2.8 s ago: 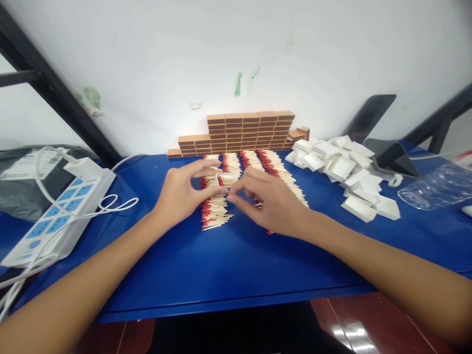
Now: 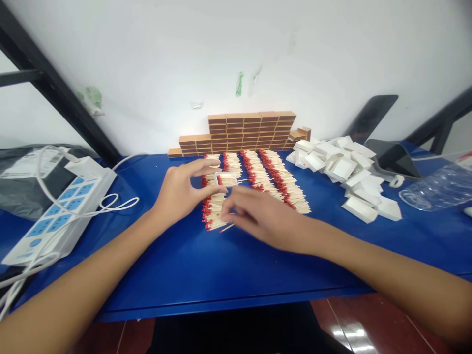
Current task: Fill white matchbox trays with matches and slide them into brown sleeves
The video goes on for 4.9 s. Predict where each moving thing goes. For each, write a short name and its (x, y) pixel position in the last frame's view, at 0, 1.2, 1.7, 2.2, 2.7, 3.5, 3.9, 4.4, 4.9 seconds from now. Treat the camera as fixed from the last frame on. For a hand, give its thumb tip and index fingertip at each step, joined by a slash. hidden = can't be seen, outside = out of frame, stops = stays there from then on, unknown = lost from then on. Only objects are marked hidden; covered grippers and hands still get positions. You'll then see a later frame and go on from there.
white matchbox tray: (226, 179) (227, 176) (227, 176) (227, 177) (233, 184) (228, 178) (227, 177) (227, 180) (233, 187)
small bunch of red-tipped matches: (227, 227) (227, 227) (218, 230) (222, 211) (234, 182) hidden hidden hidden hidden
small bunch of red-tipped matches: hidden hidden hidden hidden hidden hidden (214, 227) (225, 199) (234, 185)
left hand: (228, 189)/(220, 165) (229, 187)/(220, 162) (229, 187)/(219, 162) (230, 187)/(219, 165) (236, 196)/(226, 172) (229, 189)/(220, 167) (227, 188)/(220, 166) (228, 191)/(220, 167) (237, 201)/(228, 172)
right hand: (225, 216)/(227, 219) (238, 218)/(239, 220) (228, 226)/(226, 226) (231, 211)/(233, 213) (244, 179)/(246, 181) (232, 206)/(232, 207) (226, 225)/(225, 227) (234, 198)/(236, 200) (243, 184)/(245, 185)

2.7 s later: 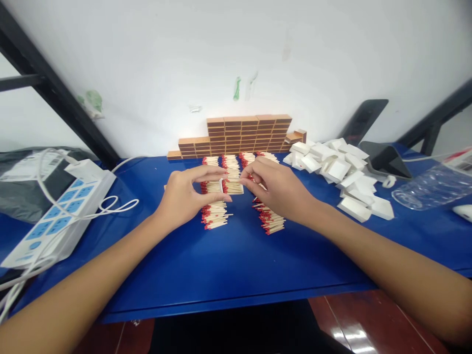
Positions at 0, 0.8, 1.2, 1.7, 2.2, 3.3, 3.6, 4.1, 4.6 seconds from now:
small bunch of red-tipped matches: hidden hidden (214, 228) (224, 200) (233, 186) hidden hidden hidden hidden
small bunch of red-tipped matches: hidden hidden hidden hidden hidden (214, 226) (217, 221) (230, 186) (232, 184)
left hand: (235, 197)/(225, 173) (228, 190)/(220, 169) (227, 189)/(219, 168) (227, 192)/(219, 169) (236, 202)/(227, 174) (229, 189)/(219, 167) (228, 189)/(219, 167) (229, 195)/(221, 171) (234, 199)/(226, 174)
right hand: (242, 181)/(245, 182) (231, 207)/(231, 208) (226, 226)/(224, 228) (233, 199)/(235, 201) (241, 186)/(244, 187) (225, 224)/(224, 226) (226, 221)/(227, 223) (242, 184)/(245, 189) (242, 183)/(245, 184)

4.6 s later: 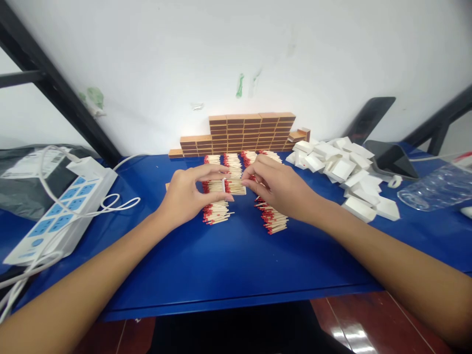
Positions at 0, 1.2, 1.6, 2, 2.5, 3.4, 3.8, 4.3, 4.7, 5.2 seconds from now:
white matchbox tray: (234, 186) (227, 177) (227, 176) (226, 178) (235, 186) (238, 189) stops
small bunch of red-tipped matches: hidden (216, 223) (217, 223) (217, 230) (235, 183) hidden hidden hidden hidden hidden
left hand: (236, 197)/(228, 172) (228, 187)/(219, 164) (227, 188)/(220, 164) (230, 186)/(219, 164) (234, 199)/(227, 172) (239, 198)/(235, 181) (237, 198)/(235, 184) (238, 205)/(240, 187) (237, 206)/(235, 180) (239, 208)/(237, 181)
right hand: (244, 181)/(247, 183) (223, 221)/(225, 222) (222, 221)/(223, 219) (221, 225)/(224, 223) (244, 178)/(247, 182) (235, 181)/(237, 185) (232, 185)/(235, 190) (236, 181)/(236, 189) (233, 185)/(238, 189) (232, 186)/(238, 191)

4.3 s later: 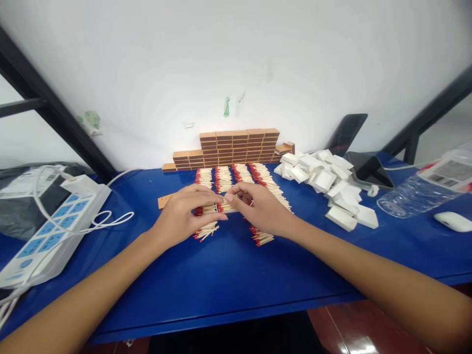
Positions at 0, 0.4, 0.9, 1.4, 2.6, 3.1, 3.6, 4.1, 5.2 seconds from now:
white matchbox tray: (228, 205) (226, 204) (227, 205) (179, 163) (207, 184) (209, 183) (210, 185) (206, 191) hidden
brown matchbox sleeve: (164, 202) (164, 202) (164, 202) (164, 202) (228, 183) (231, 179) (229, 181) (220, 189) (191, 171)
left hand: (227, 219)/(229, 202) (227, 220)/(224, 195) (229, 221)/(226, 196) (181, 170)/(172, 150) (207, 192)/(200, 173) (210, 192)/(201, 175) (211, 195)/(204, 176) (214, 203)/(206, 180) (190, 184)/(187, 170)
right hand: (225, 196)/(226, 203) (222, 200)/(228, 202) (221, 200)/(228, 205) (205, 200)/(204, 194) (231, 192)/(226, 179) (232, 191)/(230, 176) (232, 192)/(228, 176) (224, 204)/(220, 183) (223, 190)/(221, 168)

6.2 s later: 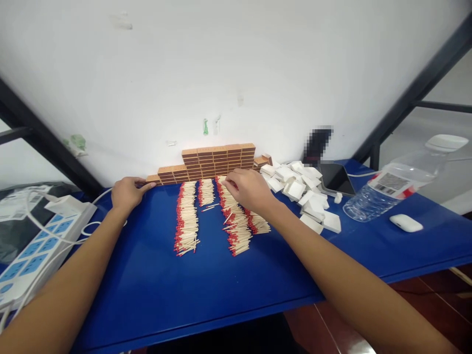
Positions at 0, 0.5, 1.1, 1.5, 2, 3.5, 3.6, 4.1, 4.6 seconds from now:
white matchbox tray: hidden hidden (266, 179) (259, 172) (205, 210) (195, 204) (195, 205) (194, 205) (190, 201)
left hand: (156, 182)/(148, 184) (153, 192)/(143, 187) (165, 197)/(165, 191) (173, 201)/(174, 194) (197, 217)/(200, 205) (193, 213)/(192, 198) (193, 213)/(192, 199) (193, 213)/(192, 199) (189, 210)/(188, 195)
right hand: (225, 180)/(230, 187) (274, 159)/(273, 160) (267, 191)/(265, 177) (253, 175)/(259, 167) (196, 215)/(206, 201) (267, 176)/(263, 178) (267, 177)/(262, 178) (270, 176)/(261, 178) (269, 183)/(261, 178)

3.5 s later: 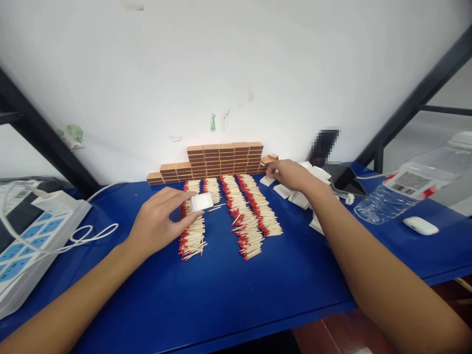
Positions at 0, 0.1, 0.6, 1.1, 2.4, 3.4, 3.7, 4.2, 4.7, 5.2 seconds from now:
white matchbox tray: (202, 202) (202, 203) (202, 203) (197, 199) (149, 204) (149, 204) (149, 204) hidden hidden hidden
white matchbox tray: hidden hidden hidden hidden (233, 182) (202, 216) (201, 216) (201, 211) stops
left hand: (199, 212)/(198, 196) (199, 212)/(198, 196) (199, 212)/(198, 197) (195, 208)/(194, 193) (190, 207)/(188, 185) (205, 229)/(205, 208) (206, 229)/(206, 209) (202, 220)/(203, 204) (203, 221)/(200, 204) (204, 223)/(198, 204)
right hand: (273, 176)/(268, 178) (273, 178)/(268, 179) (276, 177)/(267, 178) (275, 184)/(266, 179) (238, 189)/(235, 178) (212, 218)/(210, 221) (210, 220)/(209, 223) (210, 220)/(207, 219) (209, 220)/(207, 221) (208, 222)/(203, 223)

